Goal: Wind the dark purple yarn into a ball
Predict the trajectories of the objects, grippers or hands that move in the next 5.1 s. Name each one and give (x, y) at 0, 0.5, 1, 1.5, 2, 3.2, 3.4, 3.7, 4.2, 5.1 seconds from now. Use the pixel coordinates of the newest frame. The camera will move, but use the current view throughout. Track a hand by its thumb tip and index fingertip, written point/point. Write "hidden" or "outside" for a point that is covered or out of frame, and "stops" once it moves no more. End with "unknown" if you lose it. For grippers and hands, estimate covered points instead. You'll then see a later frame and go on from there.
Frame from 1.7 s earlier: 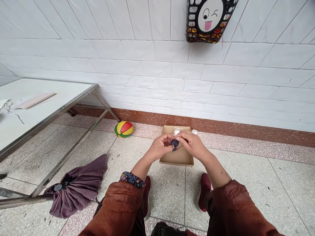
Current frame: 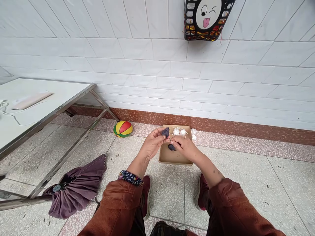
dark purple yarn ball: (165, 132) (177, 144) (170, 136) (177, 144) (170, 136) (178, 139) (175, 138) (172, 135) (170, 136) (167, 136)
left hand: (167, 137)/(166, 131) (176, 150)/(177, 142) (171, 140)/(169, 134) (176, 151)/(176, 143) (171, 142)/(171, 134) (179, 142)/(176, 135) (176, 141)/(176, 134) (172, 138)/(171, 133) (173, 140)/(168, 135) (170, 139)/(167, 134)
right hand: (171, 142)/(172, 145) (179, 134)/(178, 137) (171, 143)/(172, 146) (180, 133)/(180, 136) (173, 142)/(173, 146) (179, 132)/(180, 135) (177, 134)/(179, 138) (174, 139)/(177, 143) (175, 139)/(174, 143) (171, 143)/(171, 146)

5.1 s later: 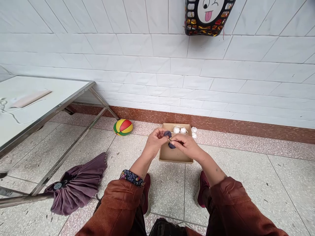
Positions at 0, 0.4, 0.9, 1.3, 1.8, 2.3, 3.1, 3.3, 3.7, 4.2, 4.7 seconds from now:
dark purple yarn ball: (167, 134) (175, 139) (165, 133) (178, 143) (167, 132) (179, 144) (170, 136) (179, 146) (169, 134) (170, 137) (174, 140)
left hand: (170, 137)/(167, 132) (176, 142)/(175, 133) (168, 136)/(166, 130) (178, 148)/(177, 140) (167, 135)/(165, 129) (177, 149)/(178, 132) (172, 140)/(170, 135) (177, 150)/(178, 134) (169, 137)/(168, 131) (171, 140)/(170, 135) (173, 144)/(176, 136)
right hand: (171, 142)/(172, 145) (178, 134)/(177, 137) (170, 144)/(169, 147) (180, 131)/(178, 134) (170, 142)/(171, 146) (182, 131)/(181, 134) (175, 140)/(174, 143) (181, 131)/(180, 135) (175, 138)/(175, 142) stops

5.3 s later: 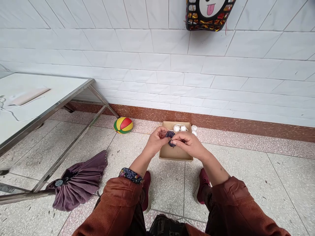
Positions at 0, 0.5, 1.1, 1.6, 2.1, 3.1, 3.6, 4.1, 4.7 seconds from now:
dark purple yarn ball: (170, 134) (174, 137) (173, 139) (169, 131) (176, 139) (176, 141) (169, 132) (176, 141) (167, 132)
left hand: (172, 139)/(168, 133) (174, 142)/(175, 134) (175, 143)/(173, 136) (171, 136)/(169, 129) (177, 146)/(176, 138) (176, 146)/(176, 130) (171, 137)/(169, 130) (174, 147)/(176, 140) (169, 138)/(168, 131)
right hand: (172, 141)/(173, 145) (177, 136)/(176, 138) (176, 135)/(175, 138) (173, 137)/(173, 141) (179, 130)/(178, 133) (180, 128)/(179, 132) (172, 139)/(173, 143) (178, 132)/(177, 135) (171, 141)/(171, 145)

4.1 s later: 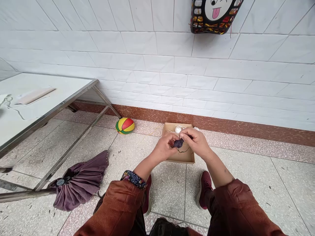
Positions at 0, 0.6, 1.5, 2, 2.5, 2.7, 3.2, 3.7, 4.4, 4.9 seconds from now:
dark purple yarn ball: (179, 143) (170, 134) (170, 133) (179, 142) (172, 137) (174, 138) (179, 143) (178, 142) (172, 134) (179, 143)
left hand: (176, 149)/(178, 142) (172, 140)/(170, 133) (172, 139)/(171, 132) (177, 149)/(180, 136) (174, 142)/(174, 135) (177, 143)/(178, 134) (181, 147)/(182, 144) (182, 146)/(178, 141) (173, 137)/(171, 131) (180, 148)/(179, 140)
right hand: (181, 134)/(180, 137) (173, 144)/(173, 147) (173, 144)/(173, 147) (182, 134)/(182, 136) (174, 144)/(175, 147) (177, 138)/(177, 141) (177, 138)/(177, 142) (179, 137)/(179, 139) (175, 141)/(174, 143) (181, 135)/(180, 138)

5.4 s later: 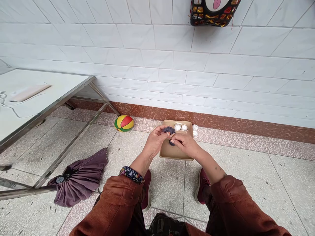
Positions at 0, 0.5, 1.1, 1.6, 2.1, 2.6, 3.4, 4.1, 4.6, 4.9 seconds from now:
dark purple yarn ball: (169, 130) (177, 139) (171, 132) (176, 139) (173, 133) (172, 134) (169, 131) (180, 140) (171, 133) (178, 141)
left hand: (170, 134)/(168, 127) (178, 142)/(176, 135) (171, 135)/(170, 129) (178, 143)/(176, 133) (172, 137)/(172, 129) (175, 139)/(172, 132) (172, 135)/(171, 128) (179, 147)/(182, 135) (174, 138)/(172, 130) (177, 147)/(178, 130)
right hand: (171, 140)/(172, 144) (181, 130)/(181, 133) (174, 138)/(172, 140) (180, 132)/(179, 136) (175, 137)/(174, 139) (175, 139)/(174, 141) (171, 142)/(171, 145) (180, 132)/(180, 136) (172, 141)/(173, 145) (181, 131)/(181, 134)

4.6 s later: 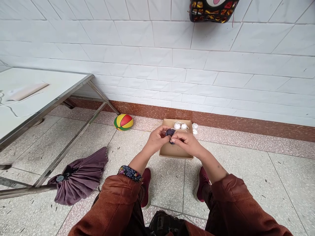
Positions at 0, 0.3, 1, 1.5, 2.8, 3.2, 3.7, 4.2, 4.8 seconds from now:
dark purple yarn ball: (170, 132) (177, 140) (166, 127) (174, 136) (170, 130) (169, 131) (173, 134) (171, 133) (168, 130)
left hand: (173, 137)/(172, 129) (176, 146)/(177, 129) (168, 132)/(167, 125) (174, 141)/(176, 130) (170, 134)/(169, 127) (171, 136)/(171, 128) (174, 141)/(176, 130) (173, 140)/(171, 125) (170, 134)/(165, 127)
right hand: (172, 140)/(172, 144) (180, 130)/(181, 133) (171, 142)/(170, 145) (177, 133)/(175, 136) (174, 137)/(174, 140) (174, 138)/(174, 141) (177, 134)/(177, 138) (174, 137)/(175, 142) (171, 141)/(173, 145)

